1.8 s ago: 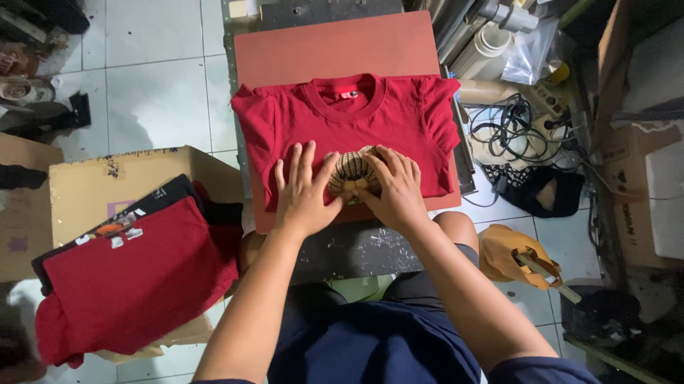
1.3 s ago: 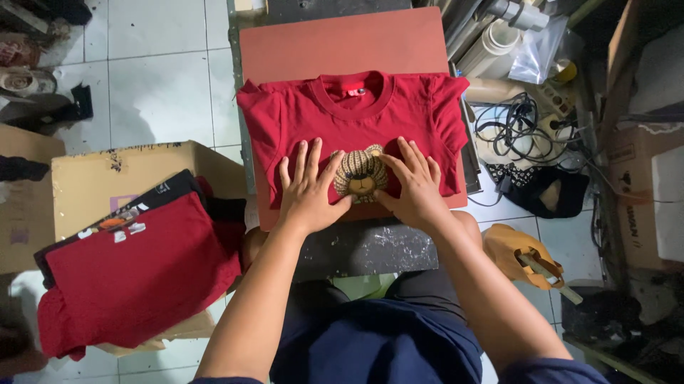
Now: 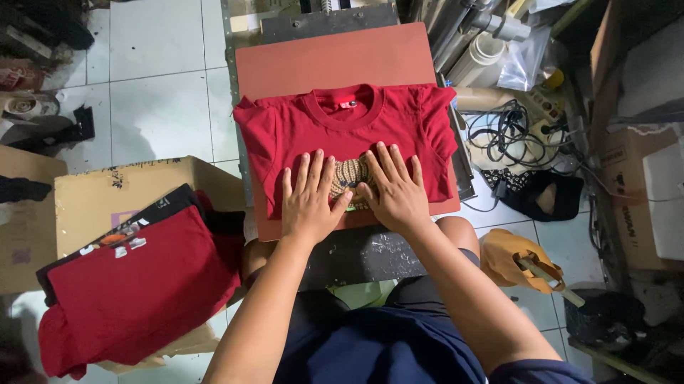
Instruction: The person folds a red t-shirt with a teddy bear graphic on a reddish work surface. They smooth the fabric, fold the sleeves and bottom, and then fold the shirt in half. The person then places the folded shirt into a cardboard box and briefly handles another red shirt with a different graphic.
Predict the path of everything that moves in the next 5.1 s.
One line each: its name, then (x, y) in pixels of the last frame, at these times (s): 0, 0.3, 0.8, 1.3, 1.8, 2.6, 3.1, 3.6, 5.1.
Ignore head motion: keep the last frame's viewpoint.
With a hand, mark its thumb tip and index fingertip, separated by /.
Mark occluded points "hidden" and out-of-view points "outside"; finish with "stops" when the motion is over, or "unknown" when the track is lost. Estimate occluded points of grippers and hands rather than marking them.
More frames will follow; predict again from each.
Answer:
left hand: (349, 195)/(333, 158) (349, 197)/(333, 159) (345, 204)/(334, 159) (342, 207)/(323, 159) (340, 208)/(321, 159) (344, 200)/(334, 159) (346, 198)/(333, 161) (341, 208)/(328, 158) (343, 191)/(337, 186)
right hand: (361, 188)/(368, 154) (360, 191)/(368, 155) (363, 204)/(366, 160) (365, 187)/(366, 163) (355, 186)/(348, 160) (378, 194)/(367, 158) (392, 195)/(382, 173) (370, 187)/(367, 162) (364, 187)/(368, 181)

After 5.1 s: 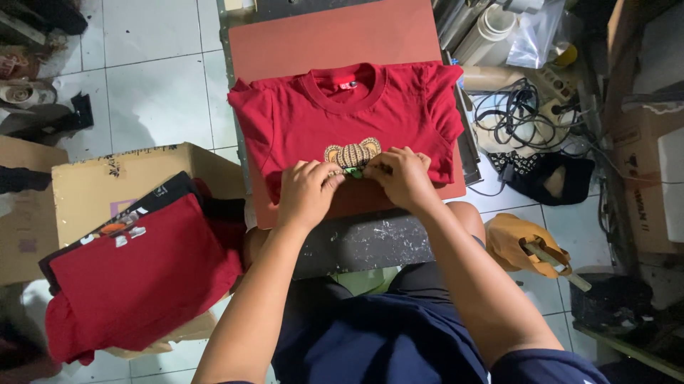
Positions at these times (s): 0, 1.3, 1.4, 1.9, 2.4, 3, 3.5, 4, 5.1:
left hand: (344, 177)/(338, 172) (347, 187)/(340, 154) (344, 196)/(327, 157) (318, 191)/(318, 158) (305, 191)/(320, 165) (311, 165)/(315, 151) (307, 168)/(309, 153) (306, 174)/(310, 160) (335, 155)/(322, 125)
right hand: (365, 173)/(369, 167) (358, 186)/(355, 153) (372, 183)/(377, 146) (382, 158)/(388, 146) (380, 103)/(381, 91) (414, 171)/(407, 161) (407, 158)/(402, 143) (402, 167)/(402, 141) (388, 138)/(392, 119)

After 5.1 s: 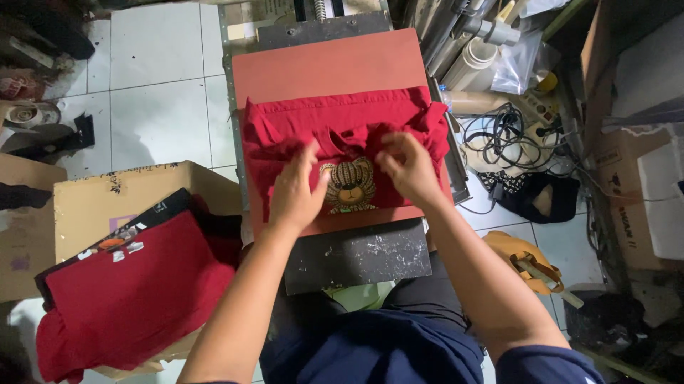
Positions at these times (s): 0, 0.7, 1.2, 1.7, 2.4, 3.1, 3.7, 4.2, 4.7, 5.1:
red t-shirt with teddy bear graphic: (345, 158) (345, 154) (345, 156) (347, 158) (340, 157) (345, 161) (341, 150) (346, 151) (351, 154) (302, 200)
left hand: (329, 171)/(317, 144) (334, 196)/(332, 169) (294, 154)/(283, 130) (305, 175)/(303, 160) (282, 144)/(267, 118) (287, 197)/(277, 183) (277, 163)/(220, 124) (272, 189)/(261, 195) (293, 214)/(284, 189) (132, 240)/(120, 215)
right hand: (379, 156)/(383, 138) (358, 198)/(353, 170) (396, 139)/(402, 112) (410, 159)/(411, 137) (418, 129)/(420, 102) (413, 165)/(419, 152) (418, 133)/(452, 86) (420, 170)/(434, 174) (438, 187)/(446, 180) (455, 144)/(455, 131)

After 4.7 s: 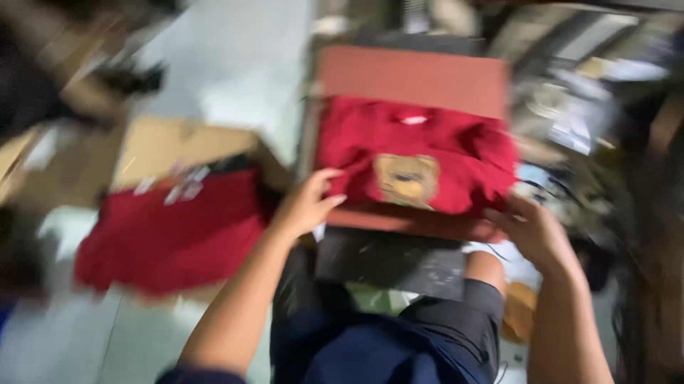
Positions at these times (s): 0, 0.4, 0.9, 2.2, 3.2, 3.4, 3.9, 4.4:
red t-shirt with teddy bear graphic: (411, 160) (367, 186) (193, 206) (188, 242) (185, 239) (189, 242) (183, 248) hidden
black printed t-shirt: (203, 172) (203, 172) (203, 172) (203, 172) (188, 178) (191, 181) (185, 196) (136, 246)
left hand: (342, 200)/(339, 175) (222, 175)/(216, 151) (54, 252)/(38, 225) (133, 211)/(141, 200) (124, 211)/(128, 199) (138, 218)/(140, 178) (118, 217)/(126, 209) (56, 281)/(52, 247)
right hand: (485, 214)/(494, 211) (524, 175)/(524, 164) (349, 188)/(348, 156) (226, 203)/(223, 191) (225, 199)/(215, 182) (219, 203)/(199, 164) (232, 198)/(223, 186) (222, 262)/(210, 254)

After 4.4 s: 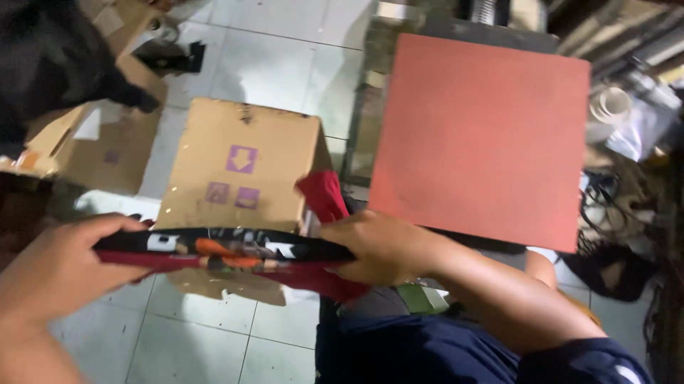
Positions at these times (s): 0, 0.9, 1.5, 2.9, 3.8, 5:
red t-shirt with colorful bull graphic: hidden (484, 153) (495, 154) (499, 172) stops
black printed t-shirt: (230, 242) (433, 215) (434, 221) (465, 114) stops
left hand: (149, 275)/(142, 238) (391, 204)/(407, 186) (434, 194)/(434, 191) (404, 160)/(398, 161) (493, 202)/(483, 197) (411, 186)/(408, 182)
right hand: (337, 266)/(320, 256) (538, 245)/(540, 217) (519, 227)/(521, 213) (583, 217)/(582, 212) (500, 208)/(500, 202) (570, 231)/(568, 220)

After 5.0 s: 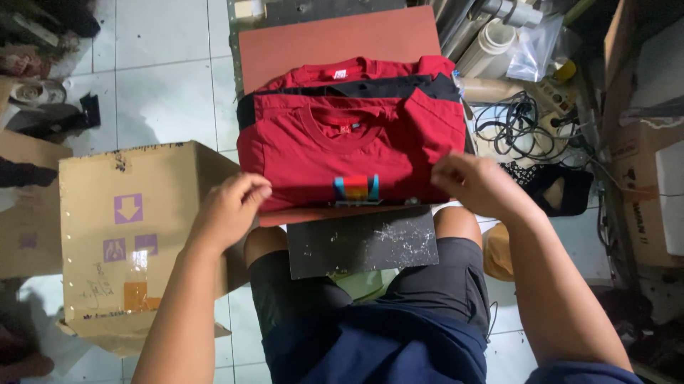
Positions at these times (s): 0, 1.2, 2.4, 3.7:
red t-shirt with colorful bull graphic: (351, 153) (350, 154) (217, 244) (113, 274)
left hand: (269, 191)/(270, 186) (260, 189)/(258, 184) (68, 251)/(55, 242) (210, 245)/(207, 237)
right hand: (435, 184)/(434, 173) (415, 197)/(413, 169) (310, 176)/(308, 164) (294, 194)/(287, 189)

